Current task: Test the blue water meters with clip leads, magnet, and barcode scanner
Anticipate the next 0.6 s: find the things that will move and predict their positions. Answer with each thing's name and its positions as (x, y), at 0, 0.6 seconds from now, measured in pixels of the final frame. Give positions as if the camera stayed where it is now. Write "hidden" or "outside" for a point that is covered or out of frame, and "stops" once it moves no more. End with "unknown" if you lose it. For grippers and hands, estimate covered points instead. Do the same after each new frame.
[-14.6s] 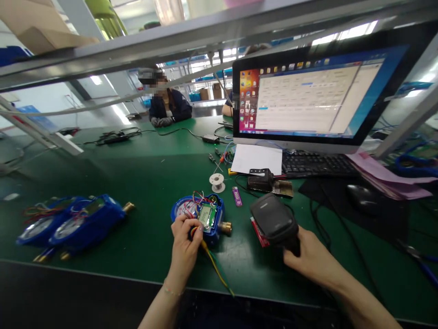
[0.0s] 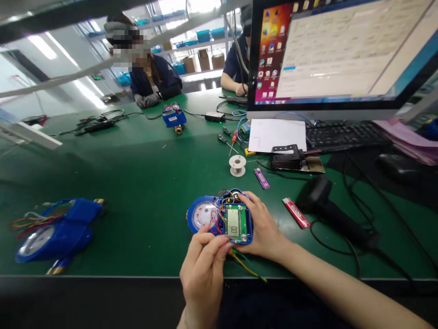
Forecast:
yellow and green clip leads: (237, 259) (242, 251)

